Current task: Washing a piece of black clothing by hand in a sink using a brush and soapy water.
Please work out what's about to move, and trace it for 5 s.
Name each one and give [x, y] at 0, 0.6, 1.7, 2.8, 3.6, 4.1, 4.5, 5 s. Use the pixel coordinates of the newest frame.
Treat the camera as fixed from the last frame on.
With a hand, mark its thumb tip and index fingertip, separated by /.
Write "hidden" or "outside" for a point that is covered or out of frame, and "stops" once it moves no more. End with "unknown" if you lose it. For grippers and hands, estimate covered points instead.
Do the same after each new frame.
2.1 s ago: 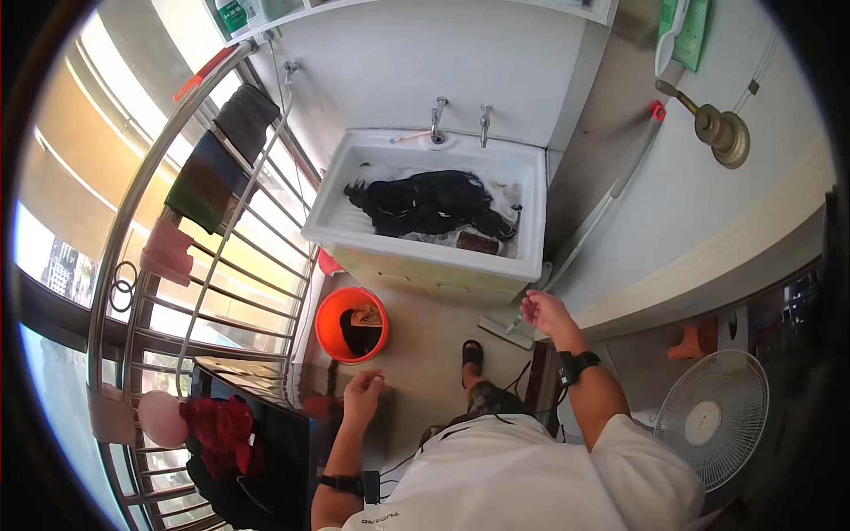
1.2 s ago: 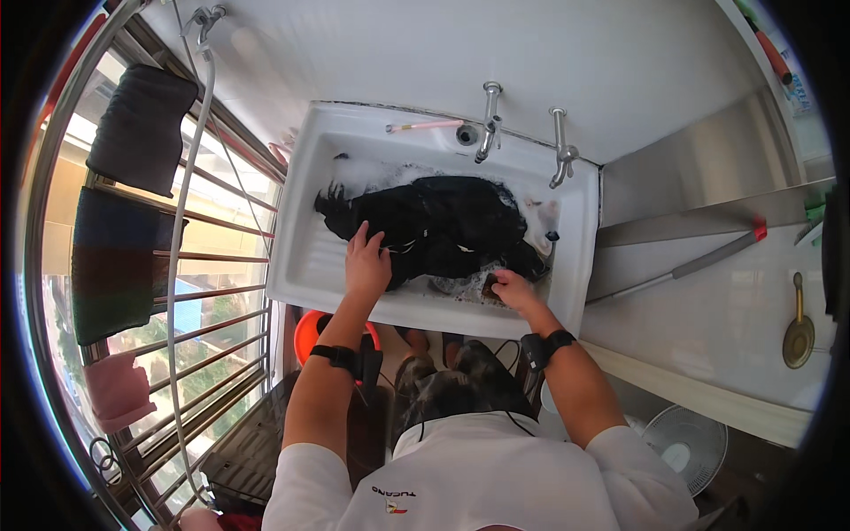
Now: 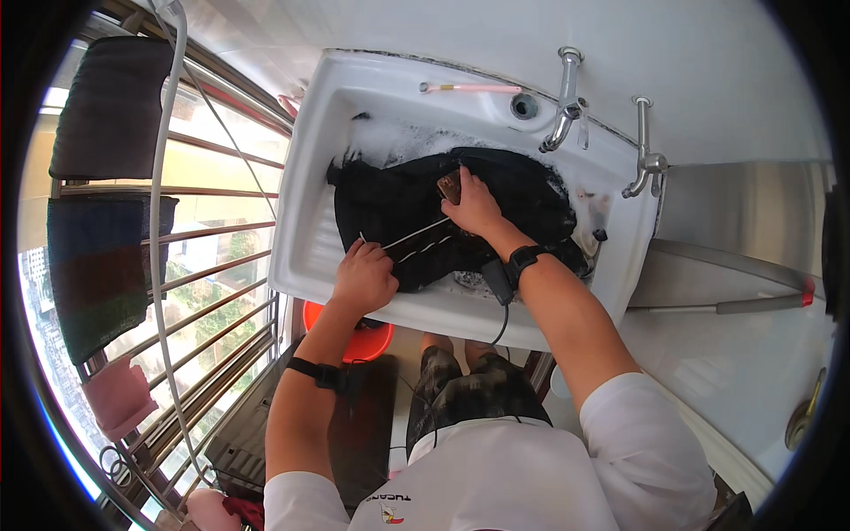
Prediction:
brown wooden scrub brush: [452, 189] [432, 172] [356, 219] [358, 224] [472, 167] [367, 172] [463, 177] [392, 185]
left hand: [382, 276]/[386, 270] [364, 283]/[372, 259] [363, 284]/[367, 265] [363, 283]/[368, 262] [366, 278]/[371, 258] [369, 277]/[373, 254] [371, 278]/[374, 257] [364, 280]/[369, 261]
right hand: [443, 208]/[458, 168] [423, 187]/[430, 153] [355, 233]/[353, 196] [362, 245]/[357, 210] [461, 177]/[477, 152] [367, 194]/[363, 164] [456, 187]/[467, 160] [387, 197]/[396, 170]

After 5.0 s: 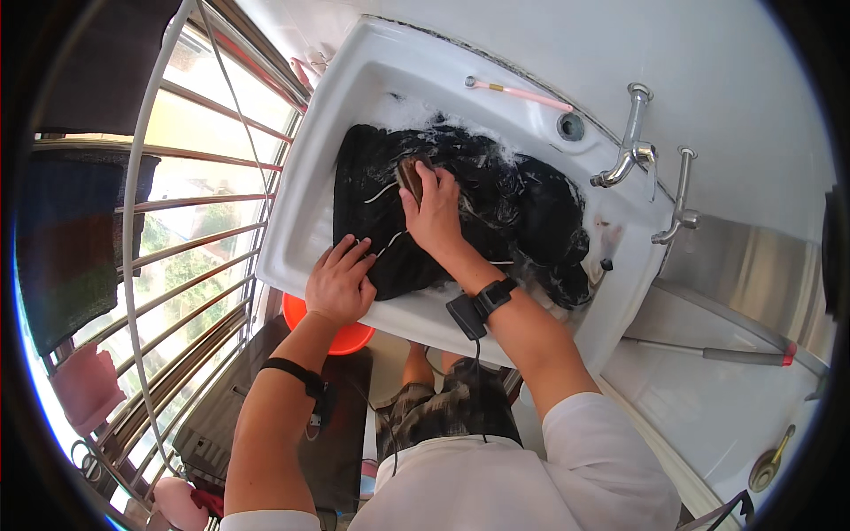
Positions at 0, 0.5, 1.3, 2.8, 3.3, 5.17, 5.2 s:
black garment with white drawstrings: [465, 206] [432, 213] [458, 208] [457, 198] [451, 194] [461, 204] [462, 202]
brown wooden scrub brush: [413, 179] [446, 176] [387, 223] [390, 185] [445, 192] [437, 238] [456, 236]
right hand: [404, 191]/[419, 163] [437, 189]/[457, 161] [390, 248]/[390, 211] [386, 205]/[391, 171] [433, 207]/[452, 176] [439, 264]/[437, 234] [456, 258]/[453, 230]

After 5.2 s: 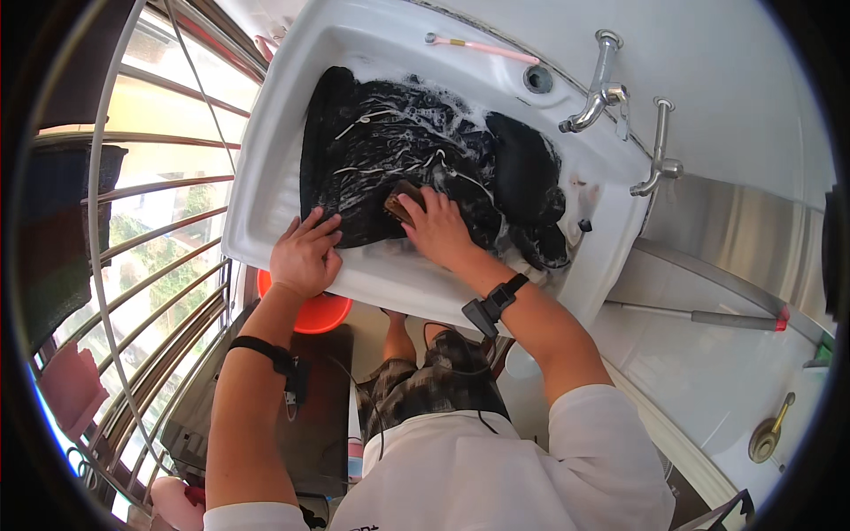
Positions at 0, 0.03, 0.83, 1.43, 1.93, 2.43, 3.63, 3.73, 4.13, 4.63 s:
brown wooden scrub brush: [405, 203] [425, 201] [369, 129] [348, 195] [359, 213] [392, 179] [406, 175] [349, 191] [328, 194] [464, 143]
left hand: [330, 248]/[339, 235] [330, 248]/[339, 235] [323, 239]/[324, 211] [324, 237]/[327, 219] [322, 238]/[325, 217] [322, 235]/[326, 215] [332, 256]/[336, 222] [334, 257]/[338, 227] [331, 253]/[336, 236] [333, 250]/[336, 238]
right hand: [409, 230]/[405, 198] [426, 223]/[422, 195] [361, 147]/[370, 113] [349, 220]/[345, 183] [365, 236]/[358, 202] [389, 203]/[389, 170] [395, 190]/[409, 155] [352, 205]/[346, 172] [331, 204]/[314, 174] [447, 157]/[460, 128]

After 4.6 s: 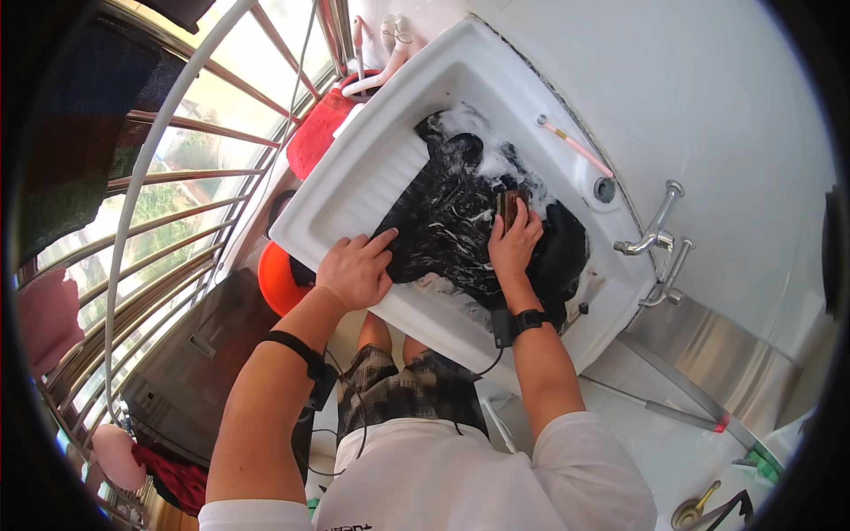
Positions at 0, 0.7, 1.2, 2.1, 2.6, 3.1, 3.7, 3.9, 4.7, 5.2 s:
black garment with white drawstrings: [475, 226] [476, 224] [477, 224] [462, 224] [460, 216] [464, 215] [510, 264] [517, 262] [465, 225] [472, 225]
brown wooden scrub brush: [510, 208] [410, 214] [446, 206] [445, 164] [485, 300] [538, 332] [538, 332] [538, 332] [538, 332] [540, 246]
left hand: [379, 270]/[384, 260] [372, 271]/[372, 268] [377, 271]/[385, 256] [383, 275]/[381, 259] [385, 265]/[384, 226] [394, 218]/[396, 219] [425, 226]/[409, 173] [469, 236]/[460, 209] [390, 245]/[394, 218] [368, 248]/[367, 236]
right hand: [495, 217]/[517, 198] [407, 222]/[424, 191] [380, 195]/[396, 162] [411, 167]/[416, 140] [447, 235]/[457, 220] [401, 222]/[405, 213] [555, 288]/[552, 275] [591, 327]/[587, 316] [426, 209]/[420, 183] [525, 242]/[530, 234]

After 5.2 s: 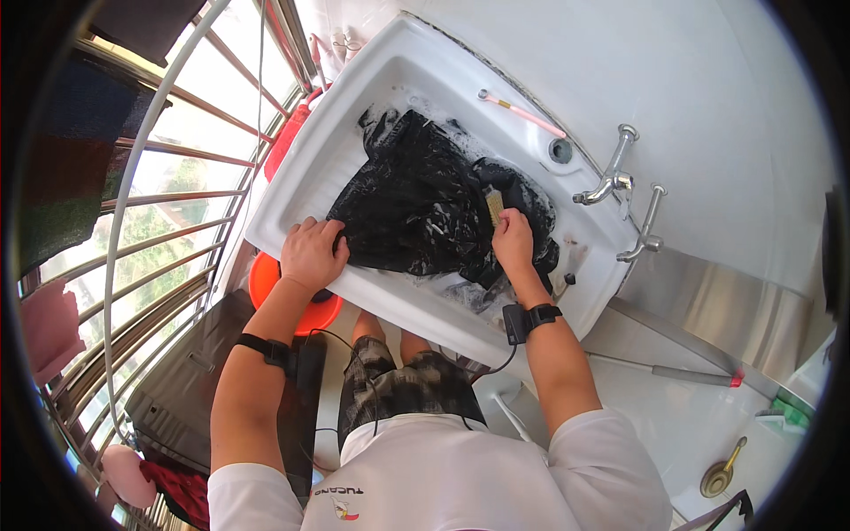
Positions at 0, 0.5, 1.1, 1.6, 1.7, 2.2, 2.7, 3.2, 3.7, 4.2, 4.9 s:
black garment with white drawstrings: [438, 206] [437, 207] [426, 203] [425, 204] [438, 202] [427, 204] [435, 210] [444, 208] [432, 206] [456, 204] [436, 213]
brown wooden scrub brush: [495, 208] [501, 200] [465, 170] [359, 131] [326, 187] [413, 183] [352, 209] [367, 179] [492, 205] [478, 206] [478, 206]
left hand: [341, 240]/[339, 228] [344, 256]/[360, 225] [347, 255]/[358, 234] [343, 258]/[352, 235] [345, 262]/[352, 241] [348, 252]/[352, 223] [348, 251]/[353, 238] [347, 252]/[351, 243] [349, 250]/[352, 239] [408, 277]/[417, 267] [350, 215]/[340, 210]
right hand: [499, 219]/[503, 210] [494, 213]/[506, 196] [460, 181]/[479, 159] [380, 163]/[379, 134] [361, 224]/[349, 194] [429, 215]/[425, 183] [381, 224]/[376, 191] [382, 206]/[369, 176] [492, 219]/[503, 195] [402, 219]/[420, 205] [486, 191]/[484, 175]

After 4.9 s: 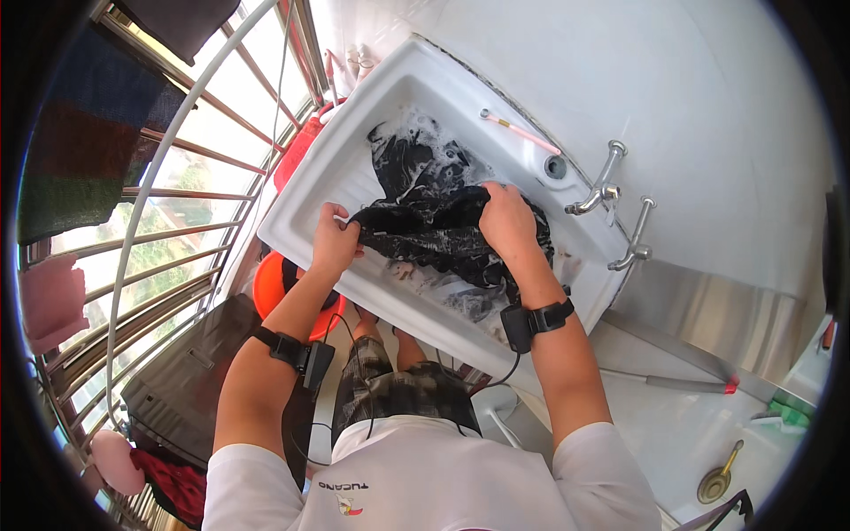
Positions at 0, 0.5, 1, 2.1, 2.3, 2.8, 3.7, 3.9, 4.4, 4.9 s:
black garment with white drawstrings: [438, 223] [422, 216] [423, 211] [430, 213] [432, 210] [428, 214] [425, 211] [437, 218] [455, 227] [457, 235]
brown wooden scrub brush: [477, 217] [477, 217] [477, 217] [356, 200] [384, 178] [403, 152] [510, 243] [510, 243] [510, 243] hidden
left hand: [358, 222]/[349, 217] [345, 236]/[358, 225] [364, 227]/[362, 209] [349, 263]/[353, 251] [353, 258]/[357, 246] [354, 257]/[358, 247] [352, 246]/[356, 232] [415, 295]/[423, 289] [409, 236]/[408, 234] [403, 238]/[395, 239]
right hand: [485, 204]/[484, 189] [411, 189]/[396, 167] [418, 206]/[409, 190] [371, 204]/[371, 172] [385, 193]/[385, 162] [400, 165]/[406, 138] [421, 226]/[438, 209] [393, 226]/[424, 211] [423, 215]/[429, 220] [501, 232]/[497, 220]

